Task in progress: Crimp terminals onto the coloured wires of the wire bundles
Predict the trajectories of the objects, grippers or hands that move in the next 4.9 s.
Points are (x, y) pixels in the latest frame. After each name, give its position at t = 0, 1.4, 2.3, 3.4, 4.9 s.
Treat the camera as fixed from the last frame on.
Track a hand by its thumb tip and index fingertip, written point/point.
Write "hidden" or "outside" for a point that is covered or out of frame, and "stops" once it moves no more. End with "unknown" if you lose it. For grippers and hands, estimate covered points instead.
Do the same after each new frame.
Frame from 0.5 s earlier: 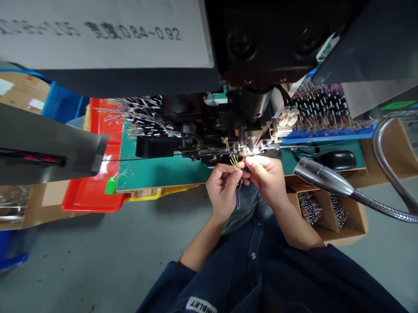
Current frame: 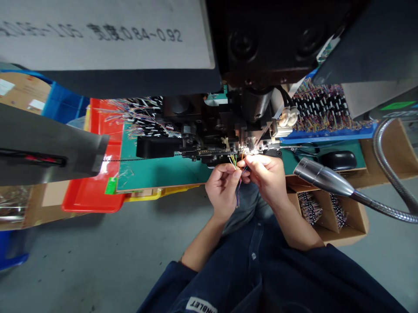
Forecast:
right hand: (244, 155)/(236, 163) (243, 157)/(238, 164) (244, 156)/(240, 167) (240, 168)/(238, 175) (244, 155)/(241, 170)

